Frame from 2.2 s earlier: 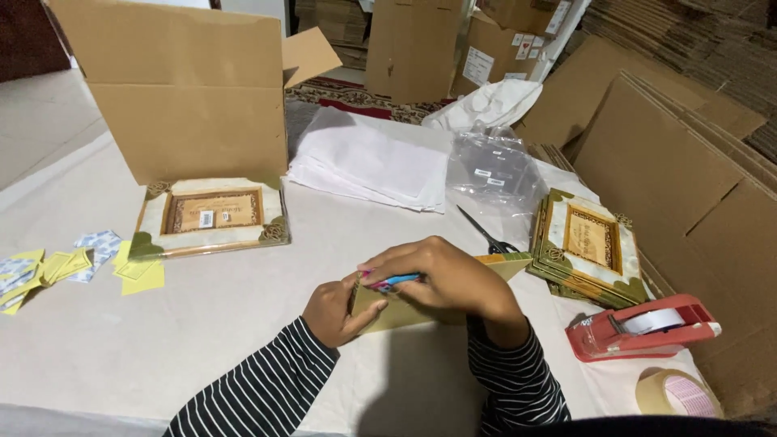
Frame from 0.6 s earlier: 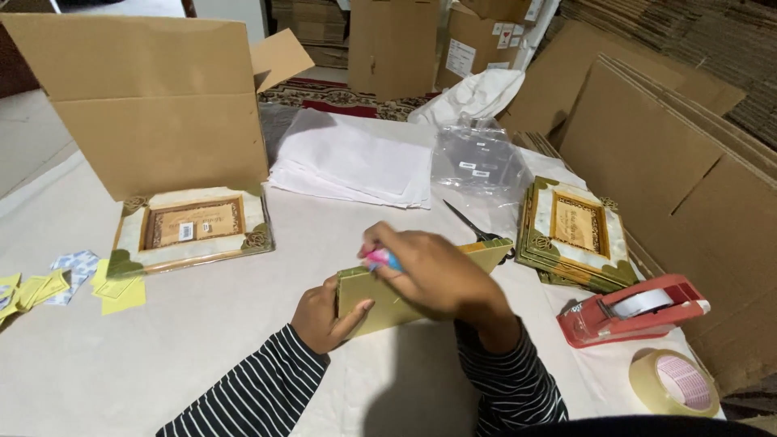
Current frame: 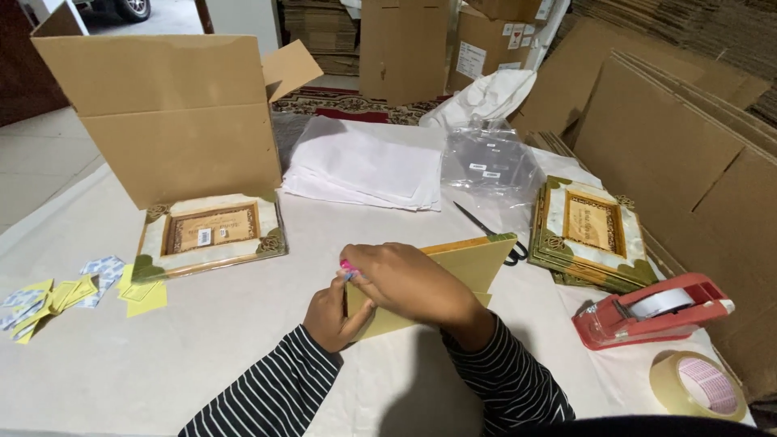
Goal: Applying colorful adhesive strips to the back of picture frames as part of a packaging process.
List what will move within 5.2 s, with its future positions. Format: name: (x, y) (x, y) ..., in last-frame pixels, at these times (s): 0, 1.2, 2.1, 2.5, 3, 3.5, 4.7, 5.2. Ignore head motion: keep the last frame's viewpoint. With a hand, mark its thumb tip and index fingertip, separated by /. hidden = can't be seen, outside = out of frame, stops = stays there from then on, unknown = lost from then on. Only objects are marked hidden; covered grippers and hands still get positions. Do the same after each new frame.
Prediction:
gold-backed picture frame: (443, 269) (416, 300) (418, 288) (408, 308) (418, 290) (424, 289) (408, 292) (413, 300)
small pink, blue and orange cloth: (348, 269) (362, 261) (463, 246) (372, 273) (497, 244) (569, 229) (494, 254) (417, 265)
right hand: (356, 277)/(341, 263) (366, 267)/(356, 256) (467, 246)/(457, 235) (381, 272)/(358, 256) (500, 240)/(487, 233) (572, 233)/(568, 209) (526, 282)/(503, 256) (417, 253)/(401, 252)

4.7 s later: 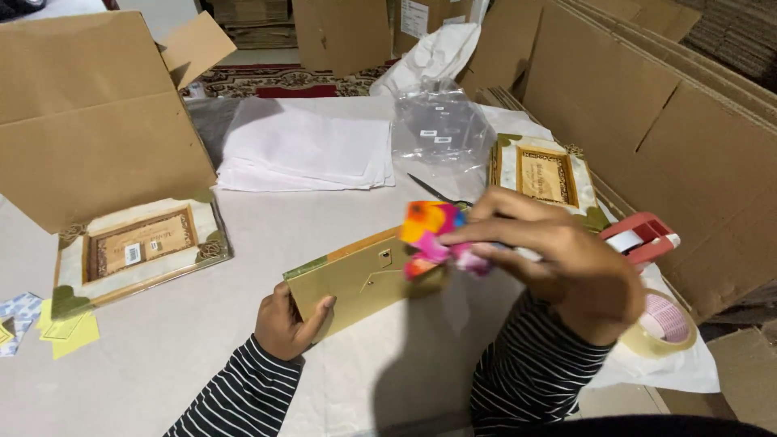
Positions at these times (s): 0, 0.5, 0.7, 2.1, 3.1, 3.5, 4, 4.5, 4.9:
gold-backed picture frame: (368, 279) (373, 288) (369, 291) (376, 274) (368, 282) (399, 254) (371, 288) (374, 277) (373, 274)
small pink, blue and orange cloth: (437, 237) (365, 254) (365, 257) (439, 207) (332, 248) (286, 267) (324, 274) (375, 211) (445, 182)
right hand: (474, 261)/(445, 238) (363, 242)/(347, 242) (364, 281)/(352, 247) (452, 214)/(447, 209) (345, 251)/(316, 248) (318, 291)/(270, 284) (342, 269)/(295, 266) (391, 221)/(361, 201) (435, 195)/(429, 162)

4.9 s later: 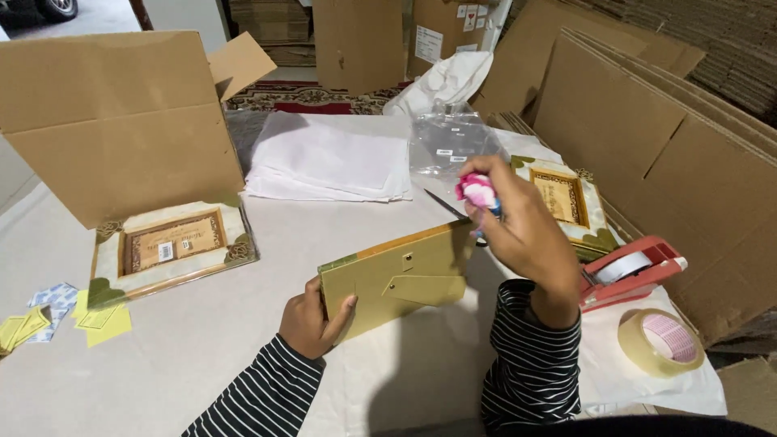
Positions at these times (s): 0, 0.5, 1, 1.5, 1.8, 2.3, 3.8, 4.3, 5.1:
gold-backed picture frame: (396, 279) (401, 276) (403, 278) (403, 277) (398, 282) (406, 282) (423, 271) (399, 299) (397, 257)
small pink, blue and orange cloth: (478, 194) (557, 189) (588, 189) (581, 196) (411, 222) (331, 281) (326, 283) (360, 270) (478, 210)
left hand: (349, 300)/(332, 284) (350, 300)/(328, 269) (352, 299)/(328, 271) (352, 302)/(329, 276) (354, 303)/(330, 275) (361, 306)/(334, 278) (352, 309)/(335, 290) (357, 306)/(339, 288) (340, 259)/(298, 233)
right hand: (469, 205)/(463, 175) (555, 185)/(546, 165) (580, 213)/(552, 197) (578, 211)/(562, 189) (422, 231)/(393, 210) (344, 288)/(318, 278) (324, 288)/(327, 274) (353, 276)/(358, 260) (463, 219)/(458, 204)

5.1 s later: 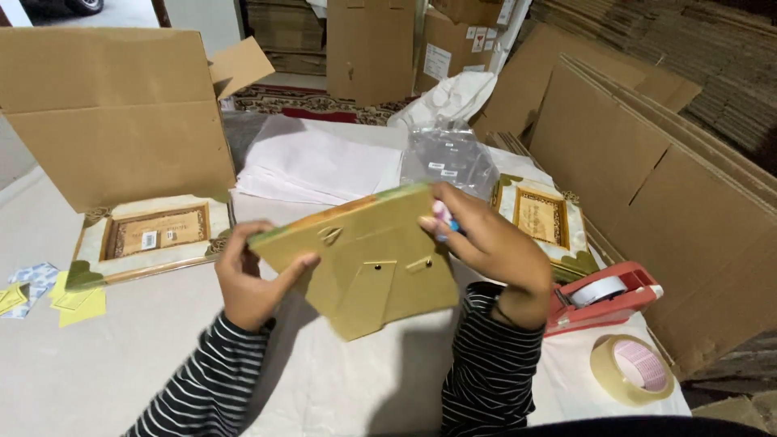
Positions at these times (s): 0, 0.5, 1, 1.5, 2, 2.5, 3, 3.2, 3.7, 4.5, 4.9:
gold-backed picture frame: (364, 261) (367, 281) (329, 309) (351, 281) (347, 280) (344, 298) (360, 274) (356, 276) (346, 281) stops
small pink, blue and orange cloth: (444, 220) (466, 213) (320, 262) (421, 243) (376, 246) (318, 258) (469, 214) (423, 225) (382, 238) (357, 228) (392, 225)
left hand: (311, 260)/(272, 231) (328, 285)/(333, 253) (329, 296)/(332, 289) (326, 289)/(318, 274) (329, 285)/(310, 271) (326, 278)/(314, 272) (321, 272)/(328, 266) (319, 275)/(326, 270) (316, 271)/(323, 268) (316, 265)/(323, 254) (321, 268)/(330, 256)
right hand: (428, 228)/(426, 213) (454, 216)/(452, 190) (314, 282)/(296, 265) (428, 236)/(406, 230) (380, 241)/(374, 235) (342, 254)/(304, 242) (492, 217)/(463, 201) (441, 221)/(411, 210) (367, 239)/(360, 239) (358, 232)/(344, 227) (379, 240)/(374, 217)

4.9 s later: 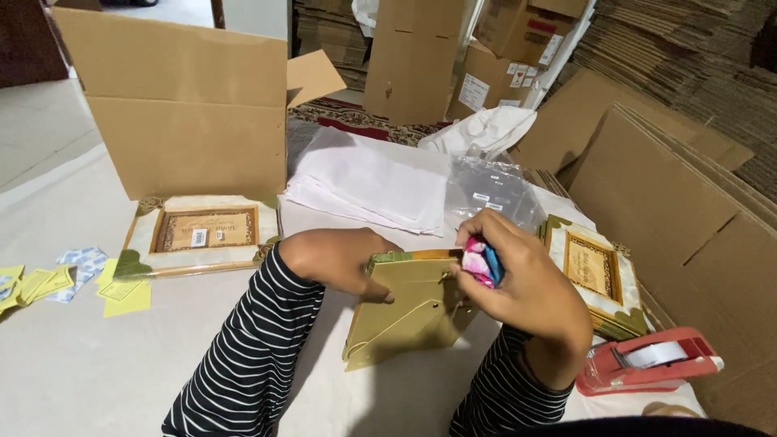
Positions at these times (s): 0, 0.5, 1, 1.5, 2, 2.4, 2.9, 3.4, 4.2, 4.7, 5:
gold-backed picture frame: (413, 306) (416, 322) (423, 310) (427, 310) (434, 304) (433, 309) (426, 306) (425, 307) (417, 304) (409, 314) (422, 306)
small pink, blue and orange cloth: (481, 262) (406, 261) (457, 265) (504, 266) (616, 213) (711, 236) (513, 240) (497, 246) (471, 246) (394, 247) (469, 244)
right hand: (462, 275)/(463, 250) (410, 259)/(398, 241) (478, 259)/(454, 249) (518, 260)/(496, 248) (637, 202)/(666, 223) (701, 244)/(751, 250) (512, 247)/(513, 224) (515, 256)/(495, 237) (483, 255)/(473, 258) (413, 257)/(405, 258) (489, 258)/(478, 245)

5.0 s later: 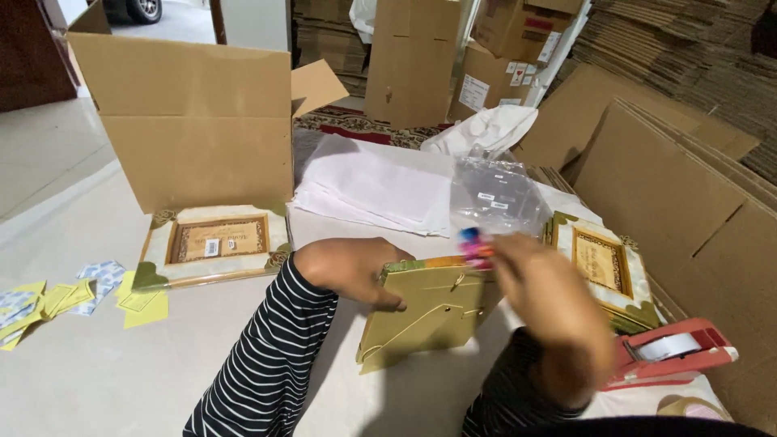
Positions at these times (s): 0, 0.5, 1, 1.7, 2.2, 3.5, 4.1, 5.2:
gold-backed picture frame: (431, 310) (439, 314) (452, 315) (432, 310) (435, 319) (435, 296) (433, 301) (427, 307)
small pink, blue and orange cloth: (475, 248) (532, 259) outside (443, 258) (420, 255) (519, 239) (523, 249) (503, 248)
left hand: (401, 305)/(406, 293) (407, 311)/(401, 303) (423, 315)/(417, 305) (411, 295)/(412, 289) (408, 302)/(408, 293) (386, 281)/(388, 269) (384, 305)/(410, 264) (367, 304)/(360, 279)
right hand: (495, 261)/(484, 249) (546, 265)/(544, 277) outside (463, 263)/(443, 262) (408, 282)/(414, 247) (504, 262)/(506, 255) (516, 278)/(524, 261) (511, 254)/(499, 248)

